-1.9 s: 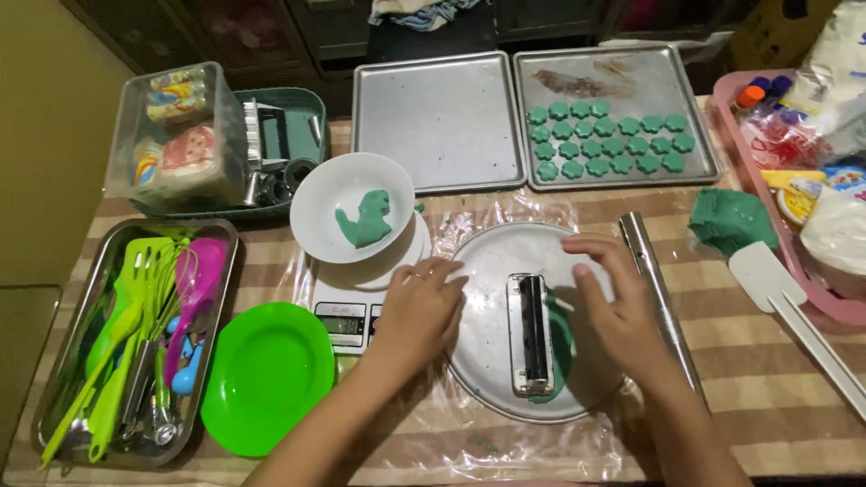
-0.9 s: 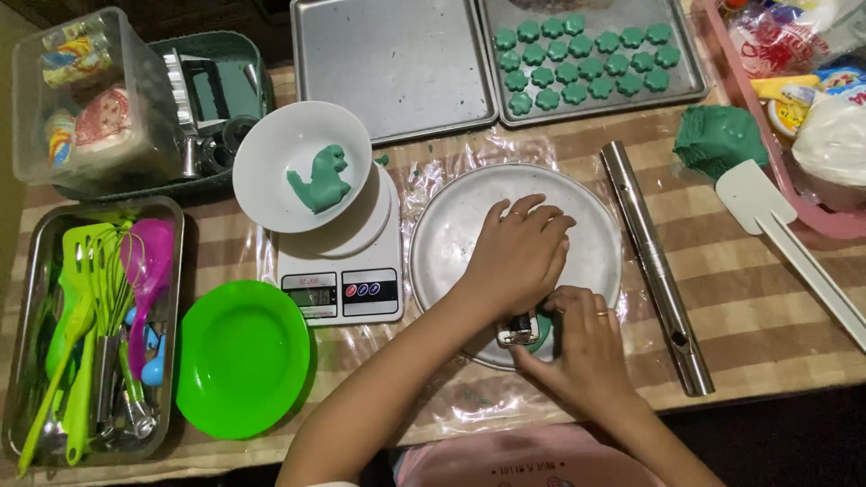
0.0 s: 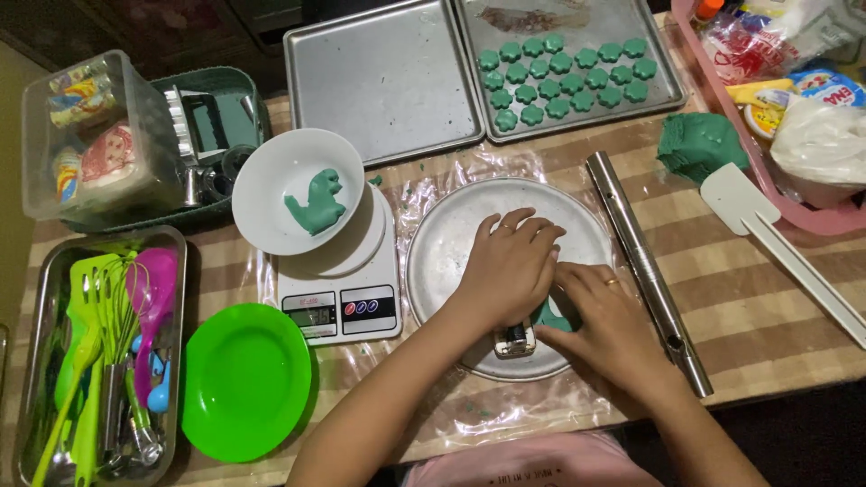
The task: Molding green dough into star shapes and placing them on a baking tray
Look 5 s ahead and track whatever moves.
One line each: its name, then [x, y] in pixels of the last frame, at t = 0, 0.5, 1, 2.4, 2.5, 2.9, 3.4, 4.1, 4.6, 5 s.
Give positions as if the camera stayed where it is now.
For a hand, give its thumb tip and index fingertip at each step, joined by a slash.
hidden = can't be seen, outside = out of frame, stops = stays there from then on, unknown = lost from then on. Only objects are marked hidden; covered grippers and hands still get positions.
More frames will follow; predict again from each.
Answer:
metal dough mold with black handle: [513, 335] [514, 335] [515, 334] [518, 337] [517, 332] [522, 300] [522, 300] [526, 296] [510, 299] [504, 301]
irregular green dough scrap: [552, 315] [555, 310] hidden [575, 243] [589, 244] [548, 229] [311, 201] [308, 213] stops
left hand: [553, 250]/[559, 235] [551, 253]/[561, 232] [553, 253]/[562, 230] [555, 247]/[564, 224] [558, 243]/[565, 215] [542, 275]/[556, 186] [321, 216]/[283, 176] [535, 295]/[527, 270] [524, 307]/[514, 275] [502, 316]/[493, 284]
right hand: [537, 330]/[549, 272] [546, 318]/[549, 272] [553, 297]/[544, 266] [594, 240]/[586, 224] [603, 238]/[600, 221] [572, 255]/[566, 222] [550, 248]/[540, 221] [510, 224]/[489, 232] [536, 231]/[523, 226] [533, 246]/[520, 241]

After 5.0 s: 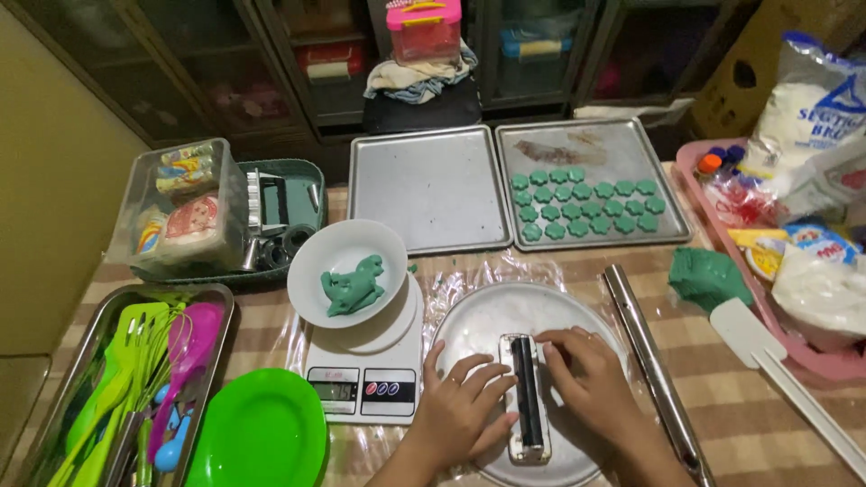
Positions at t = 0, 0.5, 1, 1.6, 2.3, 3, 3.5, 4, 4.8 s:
left hand: [517, 413]/[511, 380] [516, 429]/[533, 406] [539, 468]/[520, 401] [538, 461]/[507, 408] [484, 389]/[487, 391] stops
right hand: [550, 348]/[538, 341] [541, 371]/[527, 358] [538, 380]/[519, 364] [528, 387]/[515, 361] [526, 396]/[514, 372] [514, 386]/[516, 374] stops

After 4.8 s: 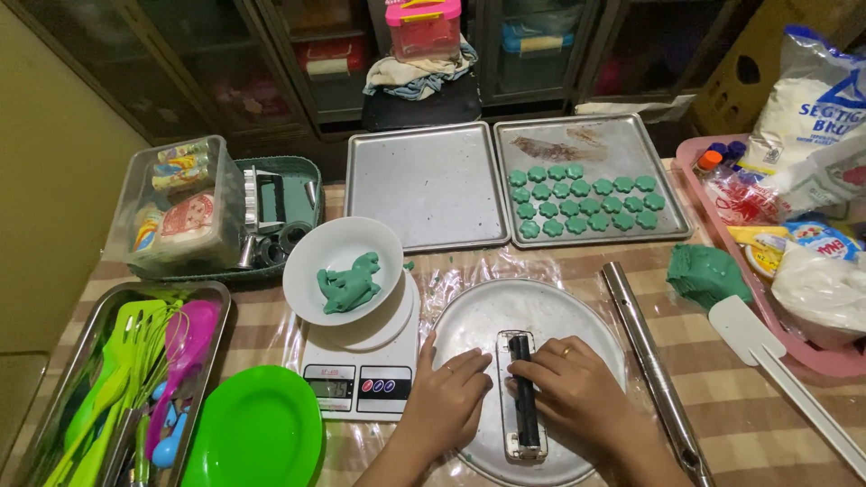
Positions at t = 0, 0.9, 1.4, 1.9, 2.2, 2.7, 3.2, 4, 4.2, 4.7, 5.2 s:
metal dough mold with black handle: [522, 395] [523, 394] [524, 395] [523, 397] [523, 395] [561, 362] [603, 340] [613, 338] [605, 337] stops
left hand: [478, 388]/[483, 387] [477, 388]/[482, 387] [479, 387]/[482, 387] [479, 386]/[482, 388] [477, 387]/[482, 387] [480, 382]/[485, 382] [491, 377]/[497, 368] [530, 346]/[518, 334] [532, 351]/[519, 338] [525, 351]/[517, 345] [527, 353]/[515, 348]
right hand: [513, 384]/[512, 369] [511, 383]/[513, 368] [513, 383]/[512, 368] [513, 386]/[513, 367] [514, 384]/[516, 365] [562, 346]/[560, 321] [599, 311]/[595, 297] [601, 326]/[597, 296] [596, 324]/[592, 296] stops

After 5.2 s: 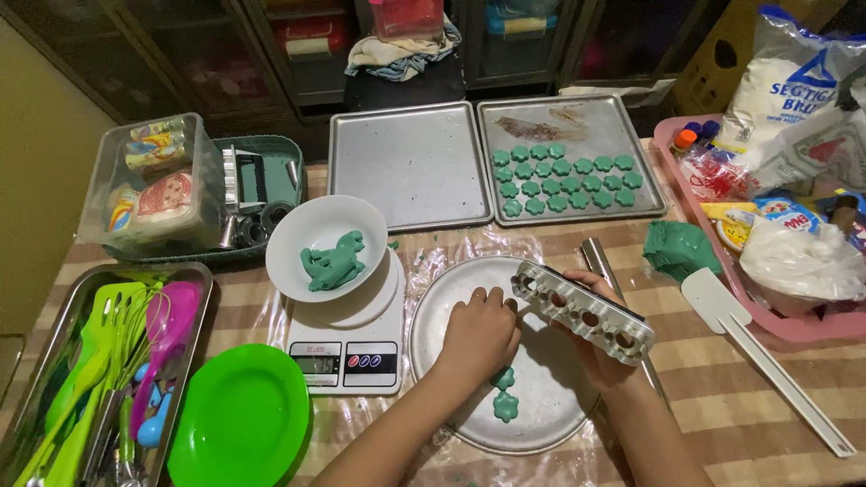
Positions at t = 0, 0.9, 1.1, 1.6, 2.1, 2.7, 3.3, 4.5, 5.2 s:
left hand: [511, 326]/[499, 322] [512, 331]/[499, 328] [512, 330]/[500, 325] [510, 331]/[500, 326] [502, 331]/[496, 315] [502, 334]/[497, 312] [499, 334]/[497, 314] [497, 332]/[498, 312] [493, 314]/[494, 308]

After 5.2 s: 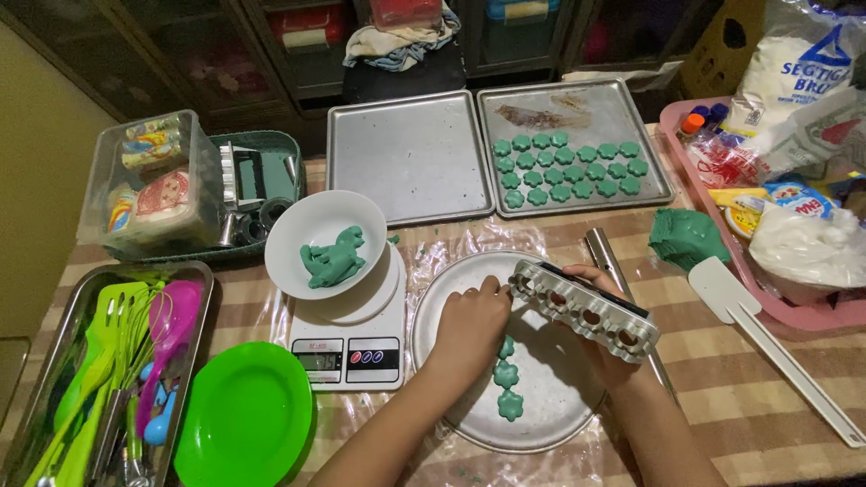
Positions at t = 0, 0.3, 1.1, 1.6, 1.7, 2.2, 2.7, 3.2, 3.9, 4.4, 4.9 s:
metal dough mold with black handle: [585, 308] [585, 309] [581, 309] [576, 306] [566, 309] [545, 313] stops
green dough star: hidden hidden hidden hidden hidden [495, 289] [558, 315] [567, 304] [556, 298] stops
left hand: [497, 307]/[497, 302] [491, 306]/[498, 300] [492, 305]/[498, 304] [489, 315]/[493, 308] [489, 317]/[491, 306] [491, 303]/[492, 289] [564, 320]/[556, 324] [552, 309]/[566, 298] [548, 305]/[548, 292] stops
right hand: [584, 297]/[565, 267] [605, 286]/[567, 267] [585, 294]/[570, 266] [574, 281]/[573, 264] [564, 287]/[567, 268] [577, 304]/[556, 263] [586, 293]/[544, 308] [584, 297]/[567, 293] [566, 301]/[560, 288] [562, 307]/[556, 293] [555, 314]/[553, 300]

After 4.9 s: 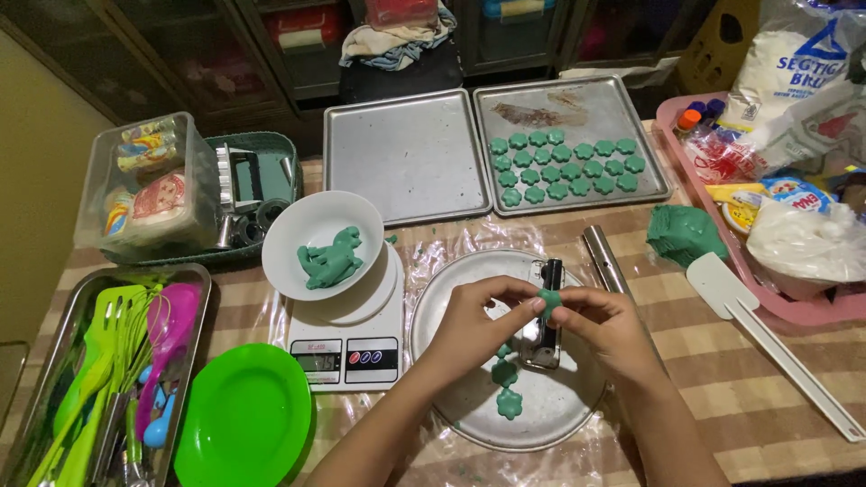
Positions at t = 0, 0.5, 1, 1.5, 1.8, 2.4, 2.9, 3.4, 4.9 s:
green dough star: [549, 302] [548, 302] [551, 301] [574, 283] [580, 281] [584, 280] [584, 284] [589, 285] [639, 117]
left hand: [542, 303]/[543, 293] [540, 308]/[541, 294] [547, 309]/[547, 291] [476, 357]/[475, 336] [458, 352]/[458, 338] [466, 358]/[468, 345] [469, 360]/[472, 350] [469, 362]/[471, 351] [486, 377]/[485, 369]
right hand: [551, 312]/[549, 299] [544, 315]/[541, 301] [546, 317]/[547, 300] [578, 295]/[581, 279] [587, 288]/[585, 275] [590, 285]/[589, 275] [590, 285]/[587, 277] [595, 284]/[589, 275] [636, 122]/[633, 119]

